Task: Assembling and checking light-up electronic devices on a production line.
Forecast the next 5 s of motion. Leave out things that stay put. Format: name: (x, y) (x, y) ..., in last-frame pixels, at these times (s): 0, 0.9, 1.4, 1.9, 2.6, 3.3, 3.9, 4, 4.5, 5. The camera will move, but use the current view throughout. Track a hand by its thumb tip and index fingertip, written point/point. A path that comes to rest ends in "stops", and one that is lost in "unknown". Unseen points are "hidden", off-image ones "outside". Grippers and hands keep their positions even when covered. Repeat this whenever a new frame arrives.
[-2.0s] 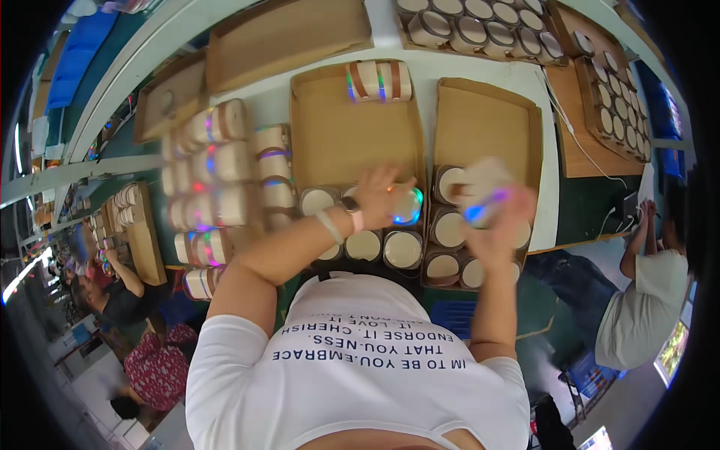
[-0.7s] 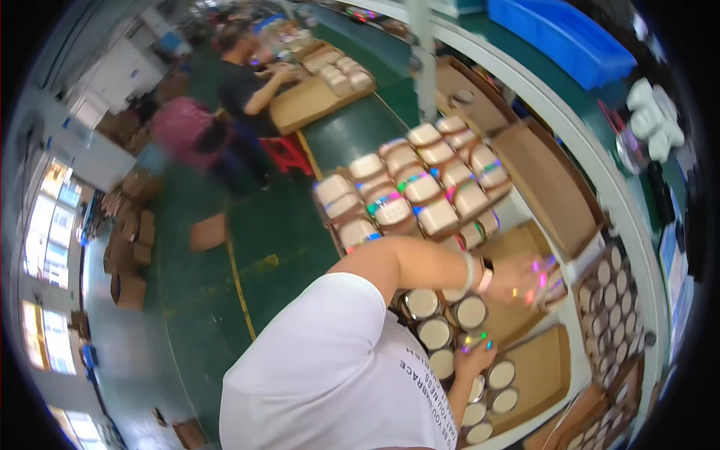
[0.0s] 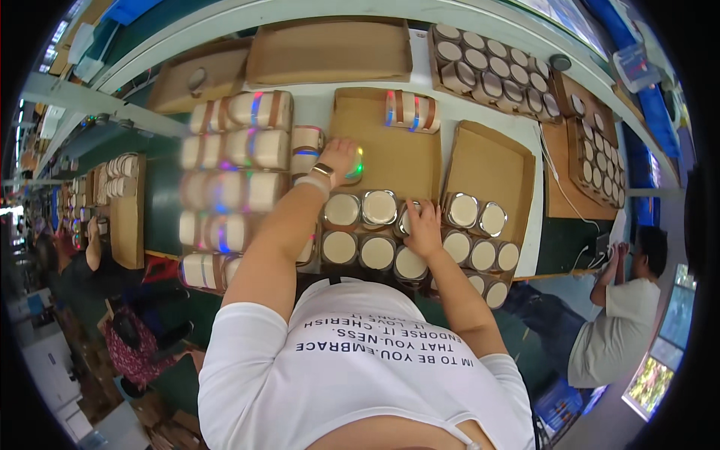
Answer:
cream light-up speaker with brown strap: (348, 164) (343, 180) (344, 173) stops
cream light-up speaker with brown strap: (399, 109) (400, 110) (401, 108) (337, 171) (298, 206) (288, 240) (283, 264) (284, 262) (579, 432) (388, 161)
left hand: (344, 166)/(354, 144) (336, 193)/(351, 158) (374, 178)/(367, 149) (325, 184)/(306, 141) (314, 218)/(322, 185) (297, 240)/(271, 183) (321, 272)/(283, 209) (320, 274)/(291, 213) (240, 263)/(232, 243) (324, 232)/(322, 205)
right hand: (412, 234)/(410, 199) (390, 108)/(398, 94) (379, 127)/(382, 104) (361, 142)/(357, 131) (331, 223)/(320, 191) (304, 241)/(322, 171) (336, 245)/(293, 195) (338, 243)/(291, 198) (596, 342)/(639, 332) (384, 178)/(394, 145)

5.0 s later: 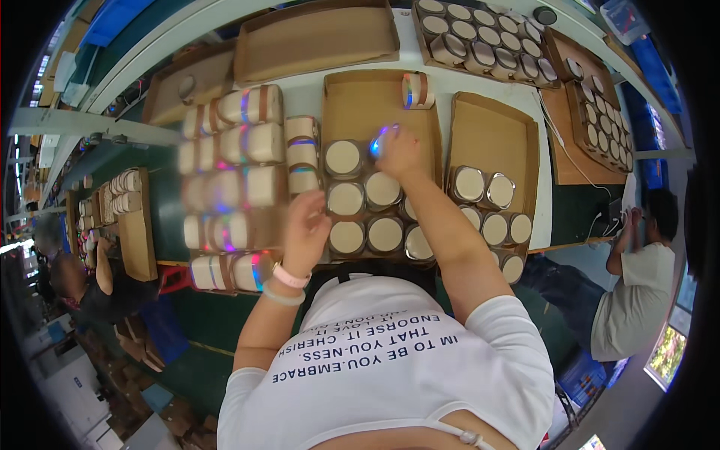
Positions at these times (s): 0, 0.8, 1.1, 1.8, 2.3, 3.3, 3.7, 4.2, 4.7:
cream light-up speaker with brown strap: (386, 144) (368, 168) (371, 165) hidden hidden hidden (387, 163) stops
cream light-up speaker with brown strap: (419, 90) (417, 93) (400, 97) (373, 157) (327, 220) (314, 206) (664, 306) (373, 250) (438, 152)
cream light-up speaker with brown strap: (252, 271) (252, 271) (252, 271) (252, 271) (252, 271) (252, 271) (252, 271) (257, 276) (264, 283)
left hand: (327, 222)/(322, 196) (408, 109)/(425, 87) (384, 106)/(390, 83) (322, 157)/(368, 142) (285, 212)/(342, 189) (334, 236)/(272, 216) (294, 263)/(281, 241) (278, 297)/(249, 294) (285, 292)/(250, 300)
right hand: (384, 162)/(391, 127) (368, 186)/(365, 151) (366, 185)/(365, 148) (435, 176)/(457, 140) (340, 219)/(324, 152) (319, 224)/(345, 145) unknown

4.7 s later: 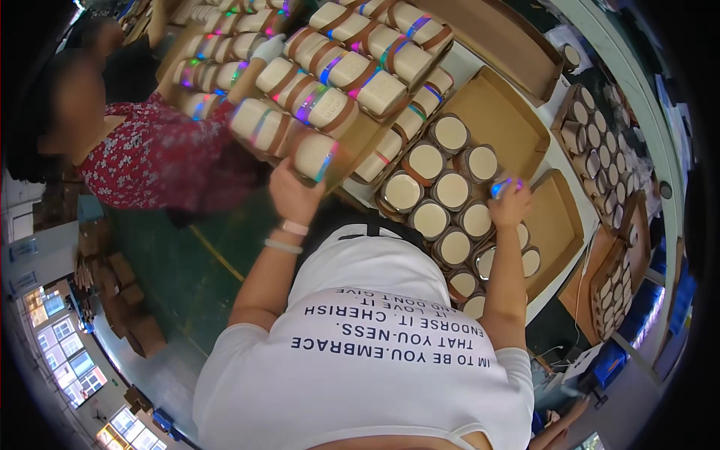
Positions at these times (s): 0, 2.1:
cream light-up speaker with brown strap: (506, 192) (465, 210)
cream light-up speaker with brown strap: (314, 155) (574, 222)
right hand: (497, 199)/(516, 174) (554, 234)/(601, 220)

